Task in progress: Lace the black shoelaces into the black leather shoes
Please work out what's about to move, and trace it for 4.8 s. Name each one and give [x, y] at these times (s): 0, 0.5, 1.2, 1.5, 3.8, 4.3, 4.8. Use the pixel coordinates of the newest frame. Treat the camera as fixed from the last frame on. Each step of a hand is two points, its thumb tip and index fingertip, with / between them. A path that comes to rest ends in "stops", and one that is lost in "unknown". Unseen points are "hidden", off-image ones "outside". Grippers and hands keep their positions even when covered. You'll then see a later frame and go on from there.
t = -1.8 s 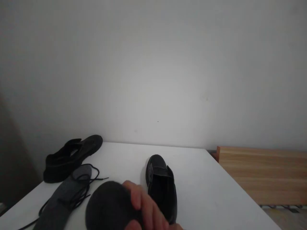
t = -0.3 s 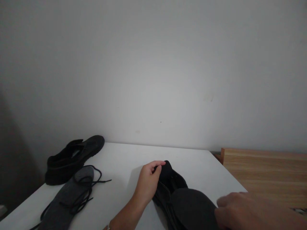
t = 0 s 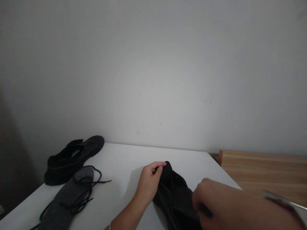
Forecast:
black leather shoe: [171, 197] [168, 195] [169, 197] [171, 196] [167, 190] [165, 192] [166, 204]
left hand: [163, 166]/[168, 164] [164, 167]/[168, 165] [165, 166]/[168, 164] [165, 167]/[168, 164] [164, 162]/[165, 156] [163, 164]/[167, 182] [87, 175]/[91, 180]
right hand: [206, 211]/[205, 222] [175, 195]/[167, 196] [187, 205]/[177, 211] [198, 224]/outside [184, 212]/[175, 220] [169, 187]/[161, 181] [180, 199]/[172, 198]

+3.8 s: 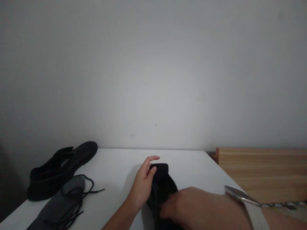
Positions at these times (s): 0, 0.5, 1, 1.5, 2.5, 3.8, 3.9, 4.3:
gray insole: [55, 211] [55, 211] [55, 211] outside hidden [43, 210] stops
black shoelace: [71, 208] [71, 208] [71, 213] [78, 210] [197, 213] outside outside [173, 209]
left hand: [159, 165]/[160, 159] [157, 168]/[162, 187] [76, 186]/[81, 190] [83, 186]/[86, 190] [122, 223]/[127, 211] outside unknown
right hand: [180, 219]/[171, 229] [165, 192]/[157, 186] [175, 205]/[167, 205] outside [176, 192]/[172, 218] [234, 171]/[240, 192] [240, 165]/[250, 187] [187, 206]/[176, 171]

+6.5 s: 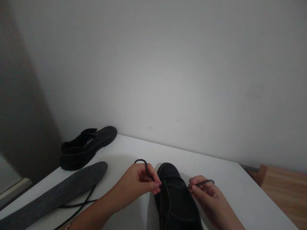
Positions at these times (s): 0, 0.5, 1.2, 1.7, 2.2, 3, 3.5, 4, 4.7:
black leather shoe: [177, 201] [177, 201] [177, 201] [177, 201] [177, 201] [177, 201] [177, 201] [178, 206] [177, 209]
black shoelace: [173, 178] [172, 178] [172, 179] [173, 179] [172, 180] [164, 181] [179, 183] hidden hidden
left hand: [163, 187]/[158, 182] [164, 181]/[156, 179] [158, 185]/[159, 184] [164, 185]/[161, 183] [160, 186]/[162, 181] [163, 188]/[162, 184] [156, 168]/[156, 171] [184, 201]/[182, 176] [188, 207]/[186, 178]
right hand: [192, 185]/[191, 183] [192, 189]/[191, 188] [190, 188]/[192, 194] [190, 188]/[191, 196] [196, 191]/[199, 208] [177, 184]/[169, 186] [237, 167]/[234, 163] unknown

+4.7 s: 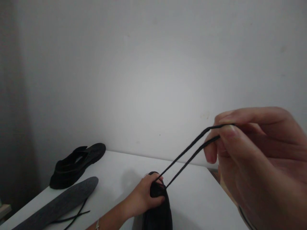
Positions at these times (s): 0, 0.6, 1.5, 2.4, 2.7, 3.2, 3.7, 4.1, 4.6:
black leather shoe: [158, 208] [158, 202] stops
black shoelace: [164, 183] [172, 158] [156, 186] [155, 186] [155, 186] [156, 186] [157, 186] [158, 187] [162, 186]
left hand: [162, 199]/[162, 179] [191, 148]/[195, 161] unknown
right hand: [218, 129]/[229, 126] [211, 132]/[217, 130] [222, 171]/[223, 170] [171, 195]/[170, 198] [171, 194]/[169, 198] [172, 196]/[169, 198] [170, 193]/[164, 195] [166, 202]/[158, 197] [166, 191]/[157, 188]

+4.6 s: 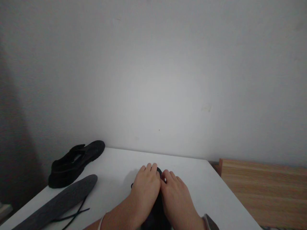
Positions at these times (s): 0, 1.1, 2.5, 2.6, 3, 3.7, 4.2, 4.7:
black shoelace: [161, 182] [157, 186] [156, 185] [155, 186] [160, 189] [158, 180] [156, 185] [155, 186]
left hand: [153, 178]/[159, 180] [151, 188]/[143, 200] [157, 216]/[147, 226] [152, 205]/[144, 218] [163, 192]/[159, 200] [154, 167]/[157, 172] [122, 151]/[124, 149] [135, 183]/[134, 184]
right hand: [166, 186]/[157, 183] [166, 193]/[170, 198] [168, 212]/[173, 226] unknown

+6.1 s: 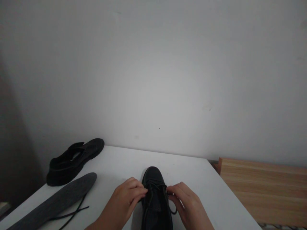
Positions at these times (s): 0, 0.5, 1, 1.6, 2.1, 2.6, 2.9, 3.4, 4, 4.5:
black shoelace: [156, 185] [156, 184] [158, 184] [159, 188] [156, 189] [156, 187] [156, 187] [156, 188] [163, 194] [157, 187]
left hand: [143, 192]/[150, 194] [149, 202]/[156, 193] [148, 192]/[156, 189] [154, 157]/[156, 162] [145, 196]/[142, 205] [154, 200]/[146, 211] [157, 208]/[147, 218] [151, 207]/[144, 210] [166, 201]/[163, 207] [140, 164]/[142, 163]
right hand: [171, 196]/[164, 193] [167, 203]/[156, 194] [167, 196]/[157, 195] [181, 165]/[177, 169] [170, 195]/[170, 199] [169, 203]/[172, 220] [171, 210]/[176, 223] [171, 196]/[171, 210] [169, 196]/[162, 213] [186, 173]/[183, 164]

